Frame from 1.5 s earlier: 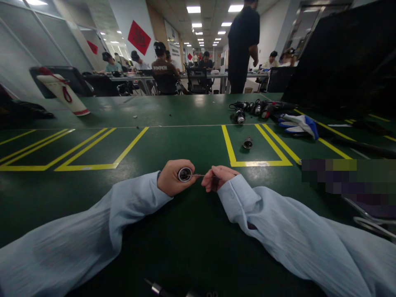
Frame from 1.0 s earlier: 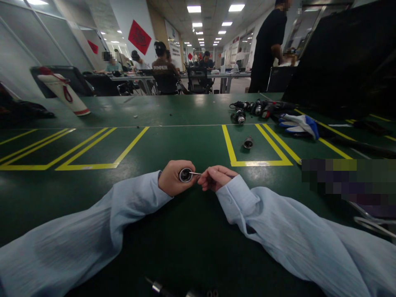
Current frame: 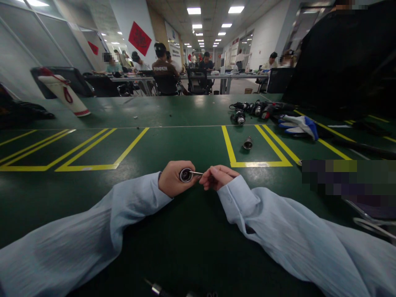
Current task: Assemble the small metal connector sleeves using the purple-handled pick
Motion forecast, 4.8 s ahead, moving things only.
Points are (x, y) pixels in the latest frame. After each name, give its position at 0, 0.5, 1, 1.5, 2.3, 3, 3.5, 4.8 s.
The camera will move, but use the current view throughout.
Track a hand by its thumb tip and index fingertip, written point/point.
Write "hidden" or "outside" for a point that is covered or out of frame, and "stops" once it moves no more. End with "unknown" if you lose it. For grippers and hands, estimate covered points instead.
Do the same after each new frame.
right hand: (209, 169)/(204, 177) (204, 175)/(201, 187) (205, 170)/(205, 182) (209, 170)/(205, 185) (206, 168)/(205, 182) (210, 168)/(207, 182) (210, 172)/(206, 186) (212, 163)/(214, 176)

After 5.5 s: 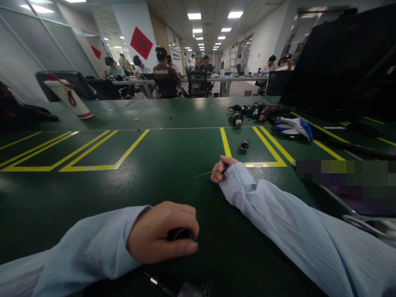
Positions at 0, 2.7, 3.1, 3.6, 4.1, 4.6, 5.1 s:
purple-handled pick: (214, 172) (212, 175) (218, 176) (243, 189) (257, 196) (269, 222) (249, 277)
metal connector sleeve with shaft: (181, 235) hidden (205, 199) stops
metal connector sleeve with shaft: (189, 290) outside (222, 274) (238, 245) (222, 255) (210, 248) (209, 239)
left hand: (195, 248)/(195, 247) outside outside/(242, 276) (249, 293)/(242, 251) (224, 277)/(228, 259) (215, 275)/(228, 253) (210, 260)/(222, 238)
right hand: (219, 153)/(222, 170) (213, 154)/(215, 174) (215, 156)/(220, 176) (235, 188)/(231, 184) (247, 183)/(243, 201) (251, 201)/(258, 232) (230, 290)/outside

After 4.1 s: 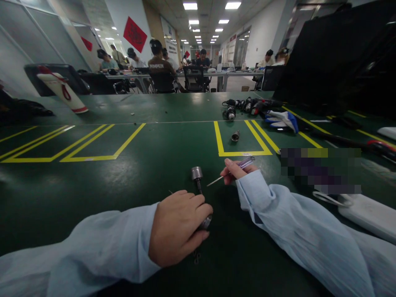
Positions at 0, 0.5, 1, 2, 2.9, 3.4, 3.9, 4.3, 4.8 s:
purple-handled pick: (232, 171) (236, 186) (218, 224) (224, 209) (237, 187) (228, 228) (227, 239) (218, 232) (214, 232)
metal connector sleeve with shaft: (205, 220) (195, 215) (194, 207) (195, 201) (192, 194) (188, 198) stops
small metal washer: hidden (199, 255) (199, 255) (204, 238) (192, 202) hidden hidden hidden hidden
left hand: (202, 230)/(208, 220) (196, 229)/(207, 215) (190, 216)/(202, 203) (191, 211)/(203, 193) (195, 203)/(201, 184) (194, 200)/(199, 189) stops
right hand: (223, 160)/(221, 176) (224, 171)/(228, 194) (202, 229)/(209, 247) (209, 205)/(216, 224) (229, 180)/(224, 196) (206, 223)/(203, 222) (204, 233)/(201, 237) (199, 237)/(210, 252) (196, 239)/(213, 250)

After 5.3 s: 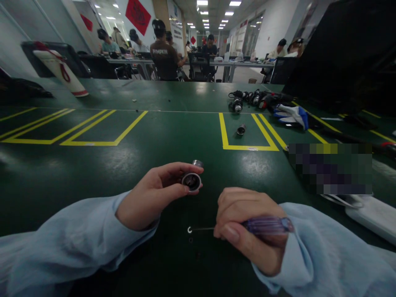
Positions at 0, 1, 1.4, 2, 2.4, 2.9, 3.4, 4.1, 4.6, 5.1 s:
purple-handled pick: (243, 227) (236, 233) (233, 232) (234, 230) (222, 224) (220, 226) (252, 187) (236, 222) (235, 228) (238, 224)
metal connector sleeve with shaft: (191, 182) (190, 190) (190, 189) (190, 190) (190, 188) (191, 186) (193, 183) (193, 189) (190, 190) (169, 156)
small metal washer: (191, 240) (191, 240) (191, 240) (191, 240) (191, 240) (199, 241) (195, 191) hidden hidden hidden
left hand: (197, 189)/(202, 171) (195, 191)/(197, 179) (195, 191)/(197, 179) (195, 191)/(197, 179) (196, 189)/(196, 177) (197, 190)/(197, 176) (199, 188)/(196, 173) (197, 190)/(199, 181) (190, 189)/(196, 186) (175, 154)/(174, 148)
right hand: (223, 228)/(220, 246) (208, 227)/(206, 226) (207, 229)/(205, 225) (209, 229)/(205, 228) (199, 231)/(208, 246) (198, 233)/(211, 246) (236, 185)/(227, 198) (210, 221)/(205, 215) (206, 223)/(204, 220) (215, 237)/(201, 216)

